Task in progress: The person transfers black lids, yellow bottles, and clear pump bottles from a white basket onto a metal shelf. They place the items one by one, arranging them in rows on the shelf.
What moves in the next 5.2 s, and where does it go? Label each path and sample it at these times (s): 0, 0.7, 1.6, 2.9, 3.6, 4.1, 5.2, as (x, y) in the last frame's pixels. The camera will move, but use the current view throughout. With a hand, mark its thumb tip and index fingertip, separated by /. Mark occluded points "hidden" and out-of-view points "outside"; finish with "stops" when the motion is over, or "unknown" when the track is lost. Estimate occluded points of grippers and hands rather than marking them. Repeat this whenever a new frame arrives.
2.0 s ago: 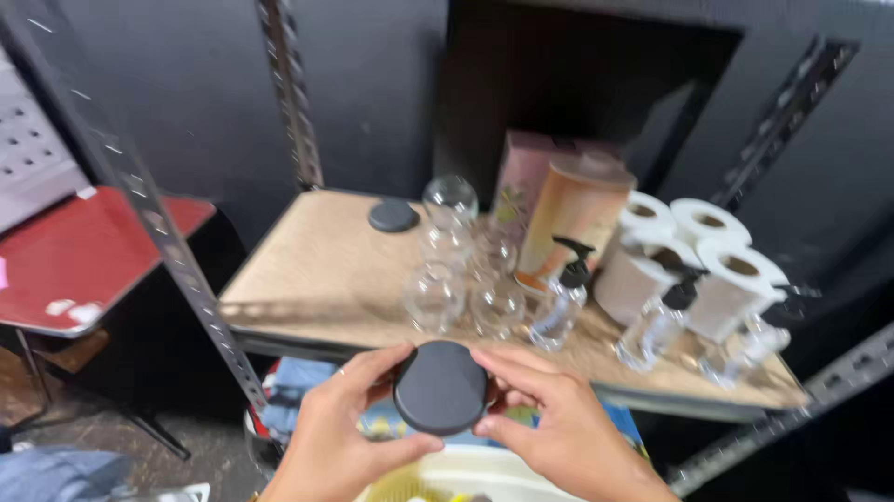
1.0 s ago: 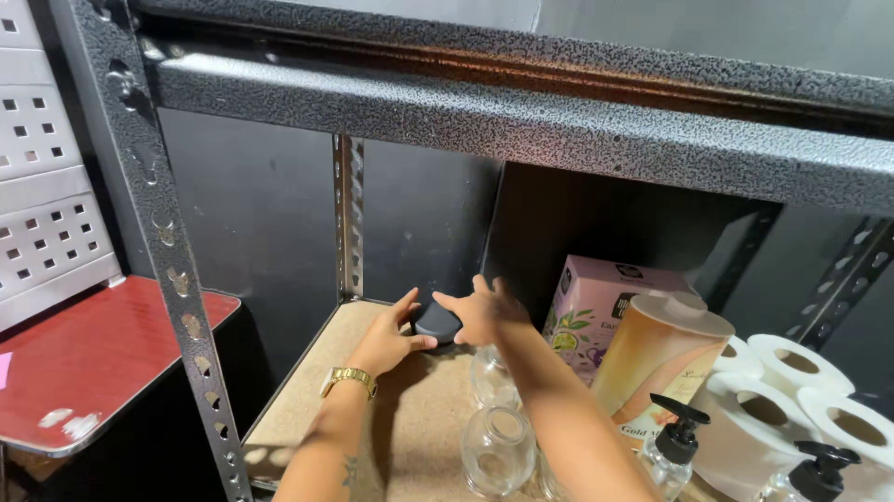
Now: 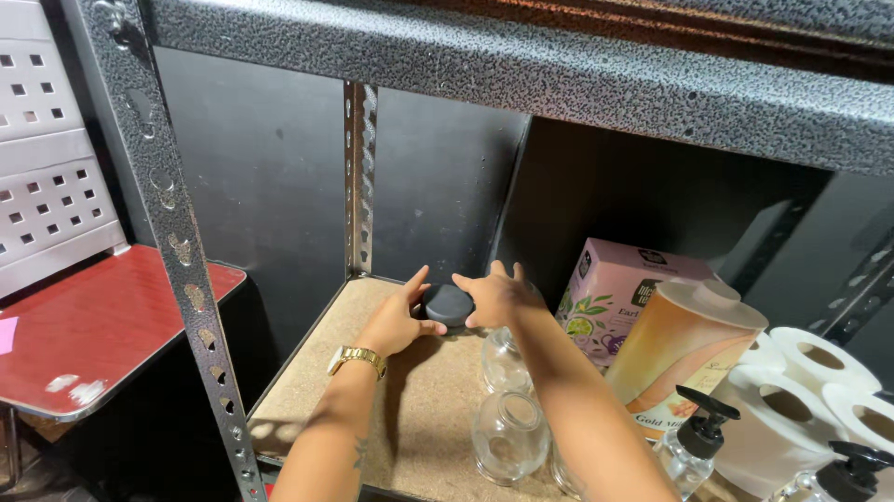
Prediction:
round black lid: hidden hidden outside outside outside (466, 331) (445, 298)
left hand: (446, 333)/(427, 270) (436, 348)/(444, 332) outside outside outside (461, 378)/(424, 274) (440, 331)/(406, 258)
right hand: (469, 330)/(459, 274) (484, 326)/(480, 330) outside outside outside (482, 371)/(480, 280) (455, 329)/(452, 265)

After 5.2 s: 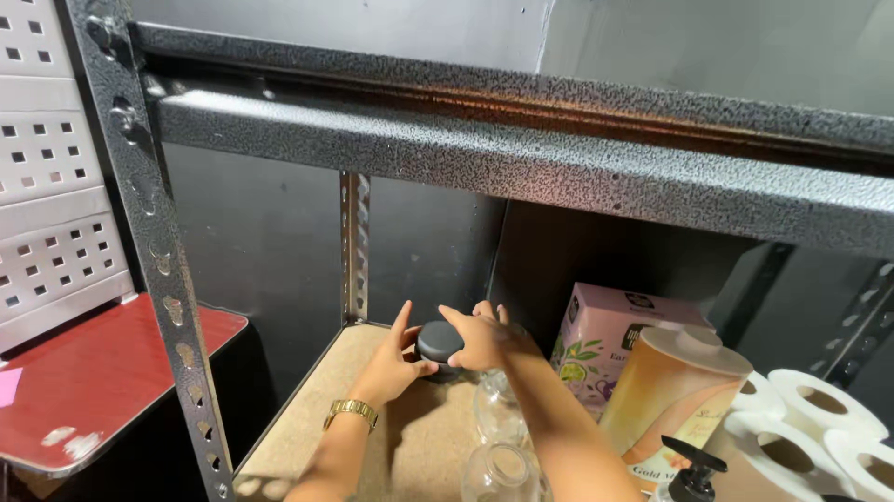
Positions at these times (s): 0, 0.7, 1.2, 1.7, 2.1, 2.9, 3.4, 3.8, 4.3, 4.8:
round black lid: outside outside outside outside outside outside outside outside outside (529, 494)
left hand: (436, 373)/(404, 302) (438, 365)/(409, 305) (438, 366)/(411, 305) (437, 361)/(435, 344) outside outside outside outside outside outside/(471, 425)
right hand: (450, 371)/(446, 309) (458, 371)/(455, 310) (462, 369)/(456, 305) (462, 333)/(432, 305) outside outside outside outside outside outside/(534, 410)

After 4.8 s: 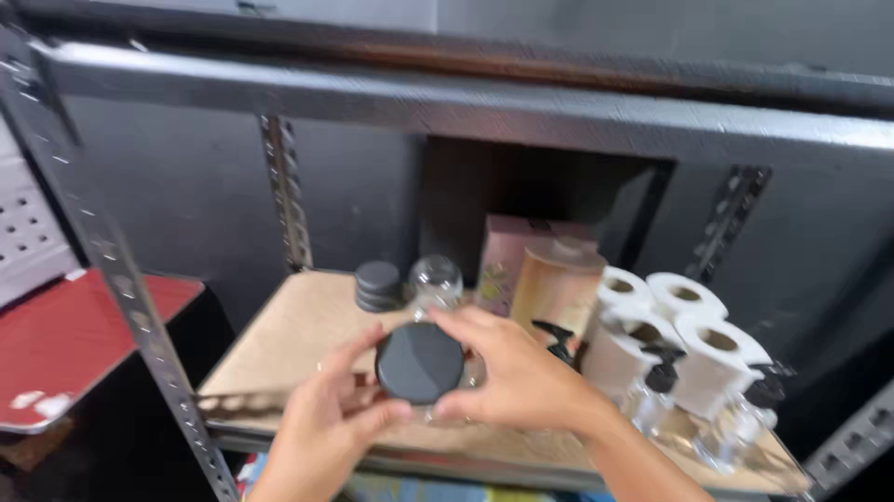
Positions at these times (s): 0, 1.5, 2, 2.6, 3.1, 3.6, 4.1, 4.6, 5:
round black lid: (377, 276) (377, 276) (371, 275) (368, 275) (357, 309) (356, 320) stops
round black lid: (419, 363) (358, 331) (369, 332) (369, 332) (369, 332) hidden hidden hidden hidden
left hand: (410, 413)/(384, 327) (367, 360)/(351, 299) (361, 299)/(349, 271) (371, 296)/(359, 262) (359, 336)/(350, 296) (362, 344)/(351, 305) (374, 332)/(373, 314) outside outside
right hand: (434, 420)/(426, 307) (370, 362)/(371, 318) (369, 293)/(380, 252) (370, 301)/(370, 250) (362, 340)/(364, 294) (360, 349)/(363, 303) (379, 329)/(379, 318) outside outside

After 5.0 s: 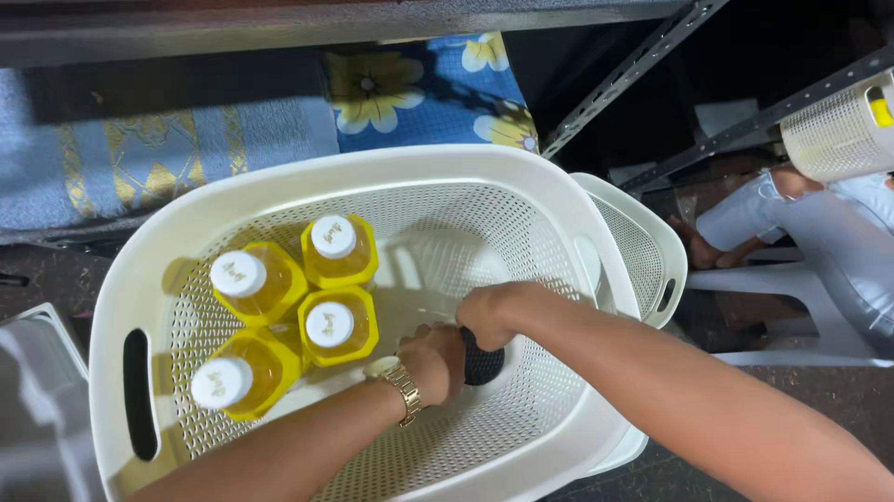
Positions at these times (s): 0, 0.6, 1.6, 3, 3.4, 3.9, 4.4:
round black lid: (481, 358) (498, 367) (456, 263) outside outside outside outside
left hand: (462, 358)/(452, 354) (478, 375)/(471, 350) (463, 333)/(411, 210) outside outside unknown
right hand: (484, 341)/(486, 339) (497, 351)/(501, 346) (508, 317)/(418, 210) outside outside outside (445, 285)/(428, 246)

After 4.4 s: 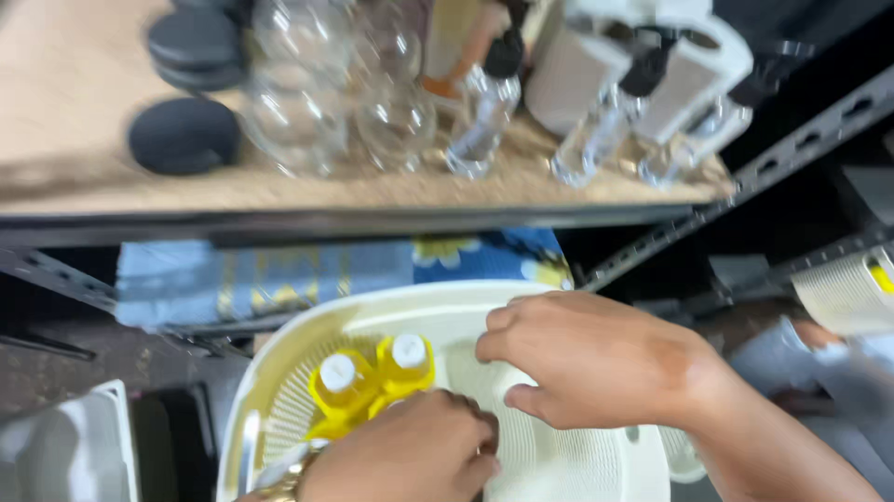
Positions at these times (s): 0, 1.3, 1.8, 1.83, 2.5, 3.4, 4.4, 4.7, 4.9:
round black lid: hidden outside (518, 453) (517, 454) (333, 284) (161, 133) (163, 133) (177, 126) (177, 126)
left hand: (491, 465)/(463, 472) outside (509, 445)/(513, 451) (507, 447)/(511, 453) (341, 358)/(254, 235) (178, 180)/(116, 108) (177, 187)/(91, 88) (57, 142)/(18, 76) (126, 199)/(133, 182)
right hand: (511, 401)/(498, 370) (510, 486)/(508, 476) outside/(498, 414) outside/(500, 418) (353, 379)/(287, 225) (152, 185)/(156, 137) (161, 187)/(161, 135) (107, 96)/(43, 30) (163, 121)/(88, 45)

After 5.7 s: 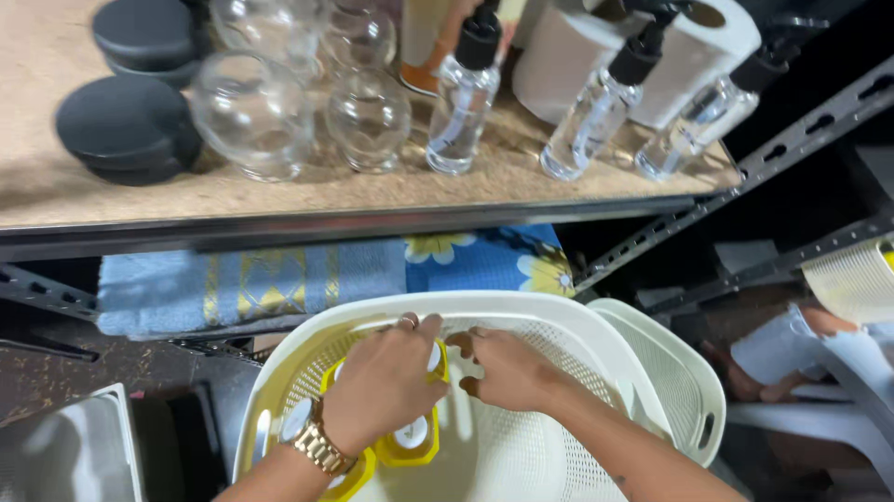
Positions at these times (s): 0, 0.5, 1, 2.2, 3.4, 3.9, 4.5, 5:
yellow bottle with white cap: (433, 360) (505, 352) (547, 365) (363, 435) outside outside outside outside
left hand: (441, 387)/(435, 334) (503, 376)/(483, 331) (529, 376)/(553, 331) (365, 446)/(349, 323) outside outside outside outside
right hand: (466, 383)/(447, 342) (463, 392)/(476, 330) (516, 405)/(505, 348) (400, 411)/(367, 332) outside outside outside/(43, 22) outside

